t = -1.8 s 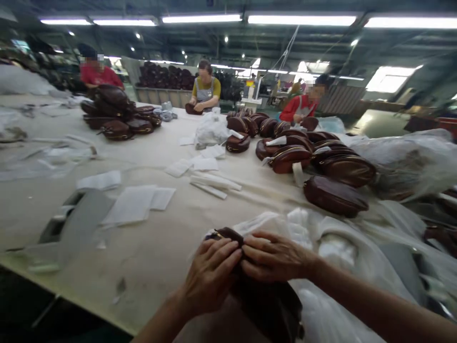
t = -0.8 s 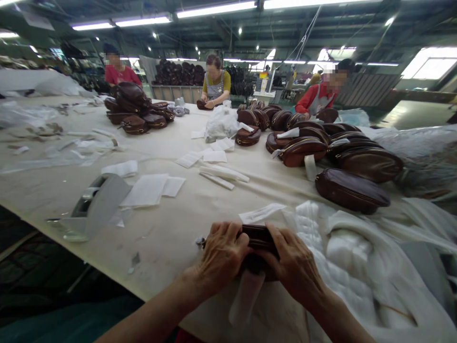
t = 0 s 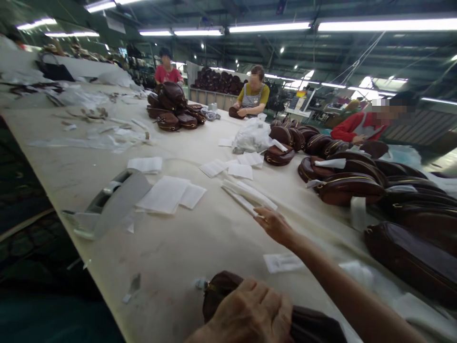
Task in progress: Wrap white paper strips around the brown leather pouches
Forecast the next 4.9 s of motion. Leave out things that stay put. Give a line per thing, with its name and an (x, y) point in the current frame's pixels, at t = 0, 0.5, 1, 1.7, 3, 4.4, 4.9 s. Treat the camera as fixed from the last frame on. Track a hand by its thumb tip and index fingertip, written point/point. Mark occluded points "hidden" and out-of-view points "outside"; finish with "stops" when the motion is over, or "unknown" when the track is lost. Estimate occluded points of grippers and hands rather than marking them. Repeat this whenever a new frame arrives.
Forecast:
brown leather pouch: (271, 314) (272, 318) outside (285, 341) outside (275, 310) (264, 303)
narrow white paper strip: (240, 201) (247, 204) (290, 316) (300, 307) (308, 327) (305, 244) (294, 269)
left hand: (296, 329)/(288, 302) (281, 325)/(282, 318) outside/(282, 334) (290, 330)/(290, 305) (292, 339)/(288, 306) (285, 273)/(265, 253) (271, 270)/(262, 266)
right hand: (258, 217)/(255, 215) (267, 224)/(263, 225) outside/(323, 335) outside/(311, 309) (321, 275)/(324, 276) outside outside

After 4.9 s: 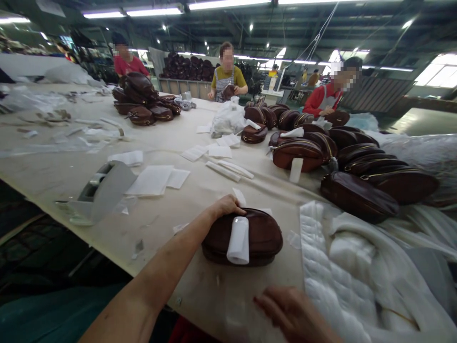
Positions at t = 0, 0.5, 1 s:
left hand: (246, 215)/(240, 215) (243, 214)/(239, 215) (232, 213)/(235, 210)
right hand: (257, 292)/(268, 312) (240, 205)/(241, 206) (241, 205)/(242, 209)

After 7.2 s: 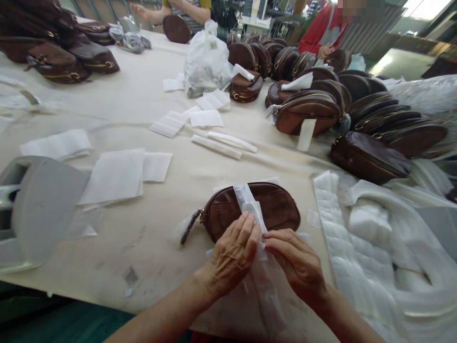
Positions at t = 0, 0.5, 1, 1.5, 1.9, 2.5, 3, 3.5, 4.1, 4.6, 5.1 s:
long translucent white paper strip: (263, 272) (262, 265) (262, 262) (263, 280) (262, 283) (270, 286) (271, 286) (274, 286) (270, 279) (268, 281) (272, 284)
left hand: (250, 242)/(260, 226) (256, 256)/(262, 249) (262, 253)/(257, 256) (261, 255)/(262, 243) (260, 254)/(262, 244) (255, 256)/(263, 246) (258, 254)/(264, 244) (259, 252)/(264, 243) (261, 253)/(264, 243) (260, 253)/(265, 244) (263, 255)/(264, 251)
right hand: (273, 248)/(263, 248) (274, 256)/(261, 254) (273, 257)/(262, 253) (282, 284)/(266, 273) (285, 290)/(265, 277) (282, 282)/(264, 260) (281, 273)/(264, 255) (283, 266)/(267, 253) (280, 254)/(271, 256) (282, 280)/(269, 283) outside/(280, 332)

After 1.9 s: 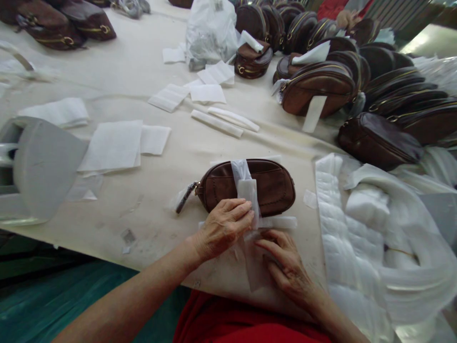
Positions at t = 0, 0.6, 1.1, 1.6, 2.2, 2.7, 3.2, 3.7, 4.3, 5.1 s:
long translucent white paper strip: (251, 250) (259, 252) (260, 252) (263, 252) (259, 246) (257, 247) (260, 249) (259, 250) (258, 250) (265, 246)
left hand: (252, 223)/(254, 215) (247, 225)/(255, 216) (249, 223)/(256, 215) (251, 222)/(256, 214) (252, 222)/(257, 214) (252, 223)/(257, 215) (254, 225)/(256, 222) (253, 227)/(256, 223) (253, 227)/(262, 221) (250, 227)/(261, 219)
right hand: (273, 258)/(255, 245) (271, 251)/(255, 232) (271, 244)/(257, 227) (274, 237)/(259, 225) (271, 225)/(263, 228) (272, 249)/(258, 250) (286, 301)/(263, 287) (282, 299)/(263, 289) (288, 300)/(264, 289) (309, 288)/(283, 289)

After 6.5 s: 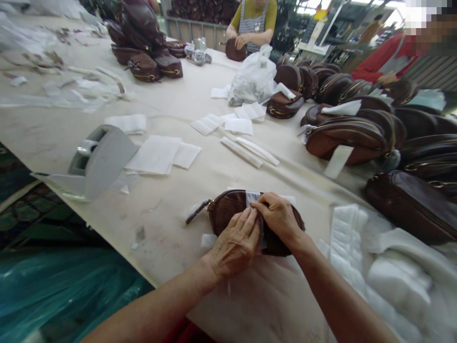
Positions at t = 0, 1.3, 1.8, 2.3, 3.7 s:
right hand: (253, 202)/(257, 209) outside outside (323, 282)/(328, 293) (262, 199)/(251, 199)

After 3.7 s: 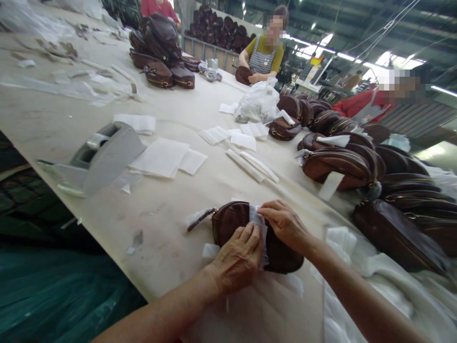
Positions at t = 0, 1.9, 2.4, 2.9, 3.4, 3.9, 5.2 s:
brown leather pouch: (257, 238) outside outside outside hidden hidden hidden
brown leather pouch: (400, 238) (400, 238) (400, 238) (396, 228) (299, 256) (310, 300) (295, 289)
left hand: (260, 255)/(264, 235) (272, 240)/(276, 229) (314, 245)/(313, 239) (305, 239)/(307, 237) (279, 273)/(274, 227) outside (308, 256)/(307, 215)
right hand: (266, 212)/(255, 212) outside outside/(450, 261) (446, 236)/(442, 243) (362, 277)/(361, 271) (340, 267)/(311, 249) (330, 289)/(326, 273)

